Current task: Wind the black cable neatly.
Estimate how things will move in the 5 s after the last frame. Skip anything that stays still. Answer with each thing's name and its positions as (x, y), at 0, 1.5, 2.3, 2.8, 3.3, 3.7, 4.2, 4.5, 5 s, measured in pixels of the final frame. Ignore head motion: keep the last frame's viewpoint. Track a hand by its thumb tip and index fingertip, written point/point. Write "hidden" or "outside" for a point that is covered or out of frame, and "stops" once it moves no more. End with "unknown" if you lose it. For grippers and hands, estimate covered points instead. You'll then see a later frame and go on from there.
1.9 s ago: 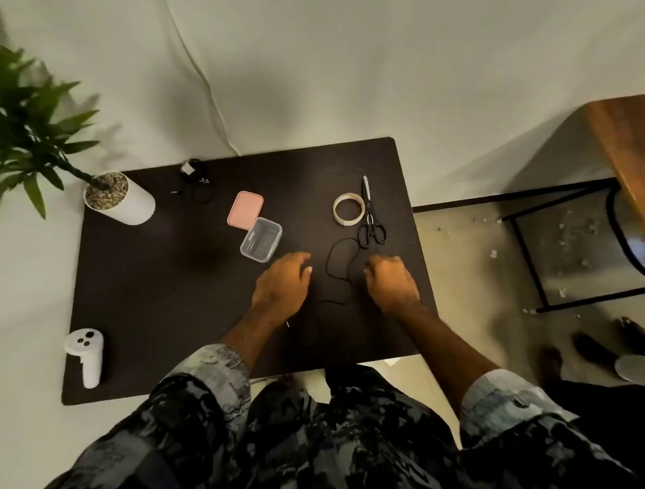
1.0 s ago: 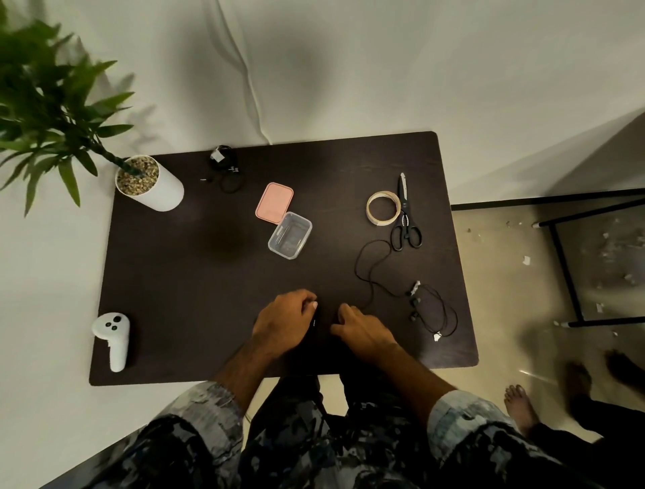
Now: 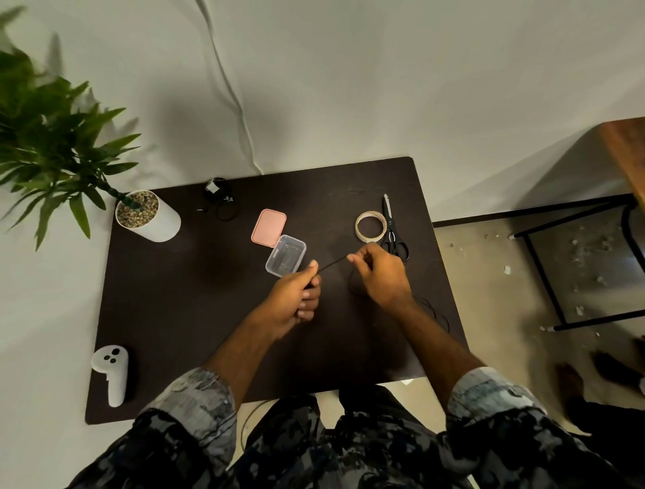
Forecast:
black earphone cable: (341, 262) (321, 259) (319, 275) (321, 278) (297, 254) (298, 270) (323, 274) (313, 271) (292, 275)
left hand: (313, 261)/(312, 283) (303, 253)/(306, 269) (307, 260)/(314, 279) (309, 256)/(315, 278) (274, 234)/(277, 249) (286, 237)/(304, 248) (313, 254)/(319, 278) (296, 248)/(299, 264) (269, 244)/(287, 246)
right hand: (350, 256)/(359, 263) (341, 253)/(340, 256) (320, 279)/(316, 275) (326, 268)/(322, 270) (345, 269)/(344, 281) (324, 291)/(319, 294) (329, 254)/(329, 254) (330, 260)/(329, 269) (304, 299)/(312, 300)

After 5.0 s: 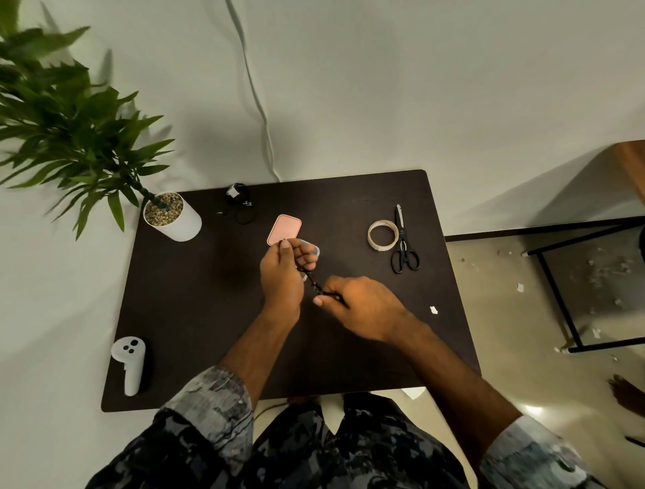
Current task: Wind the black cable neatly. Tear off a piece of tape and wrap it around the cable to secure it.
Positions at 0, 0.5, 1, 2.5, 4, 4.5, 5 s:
black earphone cable: (307, 274) (332, 281) (305, 255) (331, 277) (347, 270) (333, 262) (323, 252)
roll of masking tape: (383, 235) (383, 235) (383, 235) (383, 235) (383, 235) (383, 229) (364, 231)
left hand: (287, 244)/(304, 246) (328, 256)/(337, 284) (284, 235)/(297, 247) (319, 244)/(326, 266) (334, 251)/(339, 272) (319, 248)/(327, 269) (308, 241)/(317, 262)
right hand: (318, 297)/(326, 298) (333, 260)/(344, 257) (343, 275)/(350, 292) (333, 268)/(328, 252) (366, 246)/(361, 254) (375, 248)/(384, 247) (361, 246)/(364, 245)

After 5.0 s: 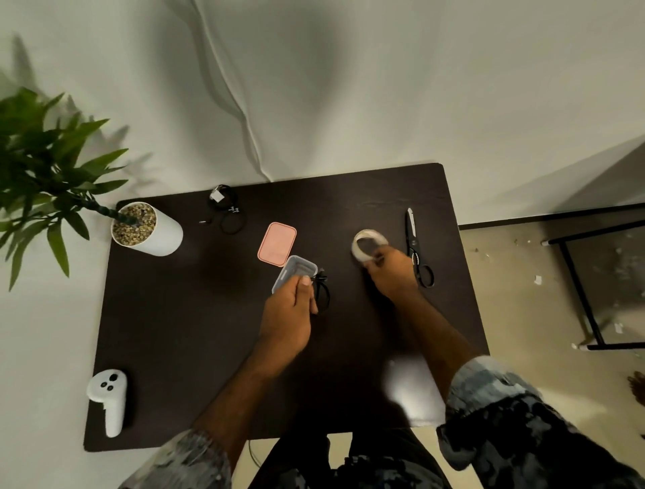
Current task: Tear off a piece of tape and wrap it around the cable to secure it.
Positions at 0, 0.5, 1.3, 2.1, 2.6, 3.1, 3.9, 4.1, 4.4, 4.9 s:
black earphone cable: (321, 289) (323, 263) (320, 285) (312, 298) (318, 304) (320, 298) (325, 300) (317, 286) (332, 292) (357, 316)
roll of masking tape: (370, 247) (329, 293) (325, 314) (324, 328) (327, 335) (335, 329) (337, 338) (331, 329) (340, 332) (357, 330)
torn piece of white tape: hidden hidden hidden hidden hidden (360, 304) (378, 307) (409, 295) (404, 301) (406, 319)
left hand: (301, 276)/(312, 302) (305, 269)/(308, 279) (303, 289)/(310, 293) (291, 297)/(303, 299) (294, 303)/(307, 305) (294, 293)/(308, 300) (302, 286)/(316, 309) (292, 275)/(307, 302) (320, 285)/(326, 310) (349, 318)/(345, 331)
right hand: (366, 266)/(371, 263) (341, 311)/(339, 301) (351, 305)/(348, 302) (353, 312)/(351, 303) (358, 315)/(357, 322) (372, 302)/(367, 309) (389, 299)/(384, 304) (419, 291)/(413, 294) (416, 298)/(406, 297) (416, 317)/(408, 318)

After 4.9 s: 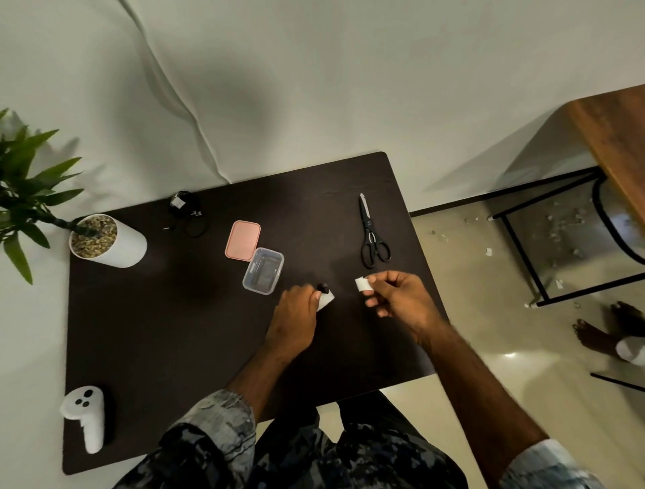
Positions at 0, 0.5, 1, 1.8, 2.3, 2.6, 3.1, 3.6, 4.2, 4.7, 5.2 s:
black earphone cable: (321, 289) (325, 270) (330, 269) (330, 261) (330, 260) (331, 263) (329, 266) (329, 269) (326, 270) (322, 268) (327, 272)
torn piece of white tape: (364, 284) (338, 282) (331, 264) (322, 256) (319, 255) (325, 254) (328, 257) (340, 264) (330, 264) (324, 264) (324, 270)
left hand: (314, 292)/(313, 306) (313, 266)/(318, 281) (319, 266)/(323, 273) (323, 266)/(323, 271) (322, 265)/(322, 268) (325, 265)/(324, 271) (329, 268)/(322, 252) (316, 265)/(318, 264) (318, 268)/(317, 267) (315, 269)/(315, 266) (304, 256)/(320, 268)
right hand: (372, 280)/(366, 283) (346, 276)/(338, 278) (334, 265)/(324, 272) (329, 267)/(324, 264) (332, 261)/(325, 265) (330, 261)/(325, 268) (330, 261)/(324, 267) (328, 266)/(326, 269) (328, 270)/(322, 280) (327, 271)/(323, 262) (322, 284)/(324, 265)

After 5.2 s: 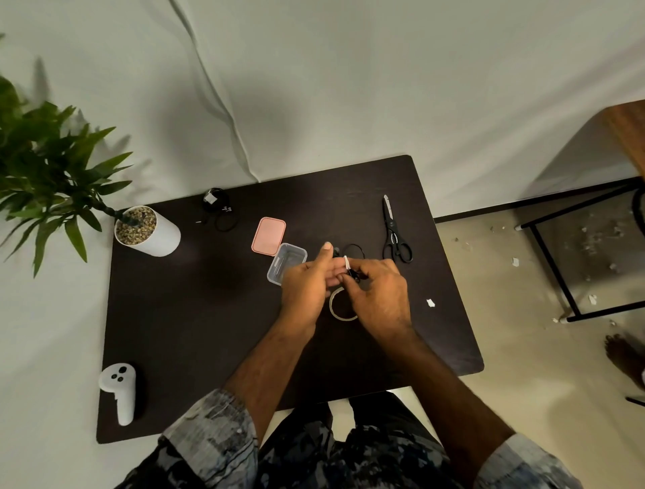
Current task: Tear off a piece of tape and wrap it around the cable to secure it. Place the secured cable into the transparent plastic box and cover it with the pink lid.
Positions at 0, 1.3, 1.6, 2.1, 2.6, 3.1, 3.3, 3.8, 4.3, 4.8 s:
black earphone cable: (350, 265) (344, 286) (341, 288) (344, 289) (335, 290) (332, 287) (331, 293) (307, 287) (281, 267) (277, 257)
torn piece of white tape: (347, 263) (351, 267) (344, 269) (348, 269) (339, 273) (335, 272) (331, 276) (308, 277) (282, 256) (278, 254)
left hand: (328, 248)/(344, 260) (334, 263)/(347, 281) (328, 259)/(339, 280) (329, 261)/(338, 287) (315, 263)/(327, 285) (333, 271)/(335, 269) (329, 277)/(328, 285) (306, 279)/(309, 279) (278, 259)/(278, 261) (283, 255)/(282, 264)
right hand: (345, 277)/(347, 258) (352, 270)/(351, 255) (345, 275)/(338, 273) (350, 271)/(340, 280) (343, 273)/(339, 268) (337, 273)/(338, 285) (332, 276)/(333, 288) (312, 274)/(313, 279) (293, 260)/(294, 253) (290, 251)/(292, 247)

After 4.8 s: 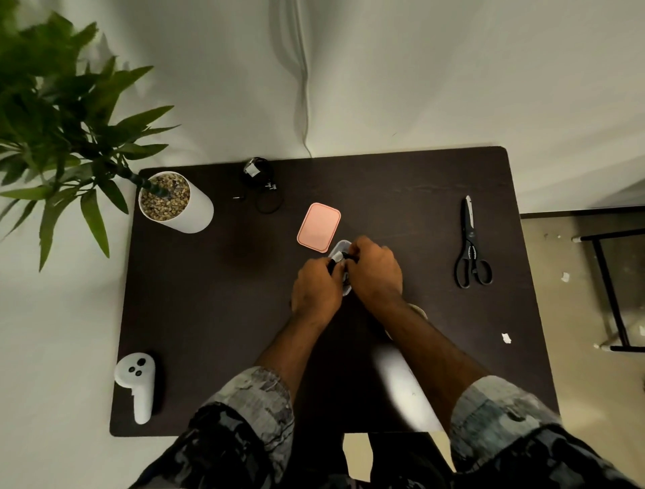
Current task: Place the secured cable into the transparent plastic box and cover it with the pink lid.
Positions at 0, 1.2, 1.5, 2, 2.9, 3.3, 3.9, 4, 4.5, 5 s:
black earphone cable: (341, 266) (340, 266) (345, 260) (342, 295) (338, 368) (338, 405) (338, 405) (338, 405) hidden hidden
torn piece of white tape: (337, 257) (337, 257) (338, 257) (332, 291) (328, 336) (327, 339) hidden hidden hidden hidden
transparent plastic box: (341, 267) (345, 265) (344, 267) (342, 298) (340, 336) (340, 340) (339, 344) (339, 344) (339, 344) hidden
pink lid: (319, 227) (319, 227) (319, 227) (309, 242) (287, 311) (285, 316) (326, 324) (336, 333) (350, 335) (346, 335)
left hand: (343, 260)/(338, 269) (320, 261)/(319, 258) (311, 251)/(310, 233) (310, 278)/(308, 252) (305, 336)/(288, 323) (293, 343)/(288, 319) (316, 311)/(327, 296) (331, 315)/(344, 303) (323, 334)/(322, 330) (329, 335)/(324, 328)
right hand: (351, 255)/(353, 250) (346, 290)/(344, 262) (353, 296)/(344, 278) (359, 323)/(347, 309) (361, 362)/(344, 349) (366, 368)/(354, 367) (353, 338)/(358, 320) (353, 338)/(357, 327) (363, 340)/(367, 330) (359, 338)/(362, 328)

